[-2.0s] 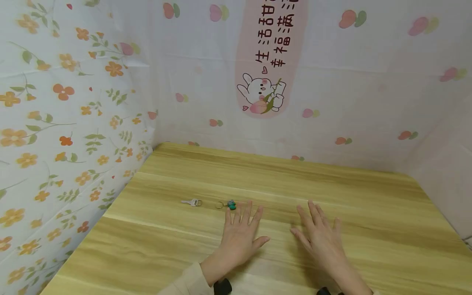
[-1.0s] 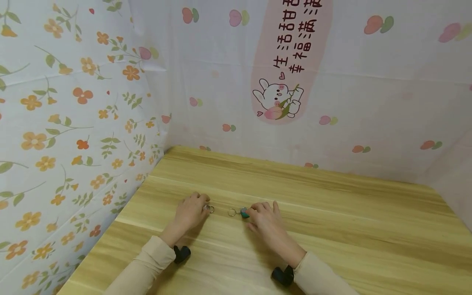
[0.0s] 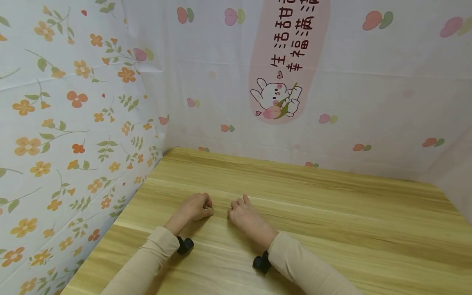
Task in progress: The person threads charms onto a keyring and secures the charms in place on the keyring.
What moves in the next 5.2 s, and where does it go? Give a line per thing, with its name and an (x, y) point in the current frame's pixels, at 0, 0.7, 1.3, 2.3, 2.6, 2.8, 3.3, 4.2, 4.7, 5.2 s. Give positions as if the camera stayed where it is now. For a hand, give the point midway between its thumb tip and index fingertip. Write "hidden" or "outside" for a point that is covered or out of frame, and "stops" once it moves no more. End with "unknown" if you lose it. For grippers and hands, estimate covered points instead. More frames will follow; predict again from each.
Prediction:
silver key with small ring: (206, 215) (204, 222) (236, 217) (251, 226) (254, 228) (253, 228) (254, 230) (256, 227) (252, 227) (255, 230)
teal charm with keyring: (235, 217) (236, 221) (253, 223) (257, 224) (257, 223) (257, 223) (258, 223) (268, 233) (267, 232) (273, 234)
left hand: (213, 211) (214, 214) (237, 212) (251, 220) (253, 221) (253, 221) (255, 221) (256, 219) (257, 221) (260, 223)
right hand: (239, 217) (236, 209) (245, 209) (257, 219) (258, 220) (257, 221) (260, 221) (262, 218) stops

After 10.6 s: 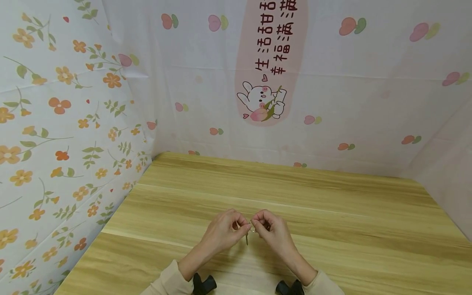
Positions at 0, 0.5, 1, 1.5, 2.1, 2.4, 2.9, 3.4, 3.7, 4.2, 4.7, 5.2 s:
silver key with small ring: (247, 237) (248, 232) (252, 232) (248, 234) (251, 232) (249, 232) (254, 227) (271, 229) (273, 234) stops
teal charm with keyring: (256, 231) (260, 231) (262, 233) (259, 231) (262, 234) (268, 240) (277, 230) (297, 231) (297, 234) stops
left hand: (250, 230) (252, 229) (253, 229) (251, 230) (254, 225) (252, 221) (258, 221) (273, 229) stops
right hand: (254, 223) (256, 221) (258, 221) (255, 222) (258, 223) (259, 225) (271, 234) (292, 233) (296, 238) stops

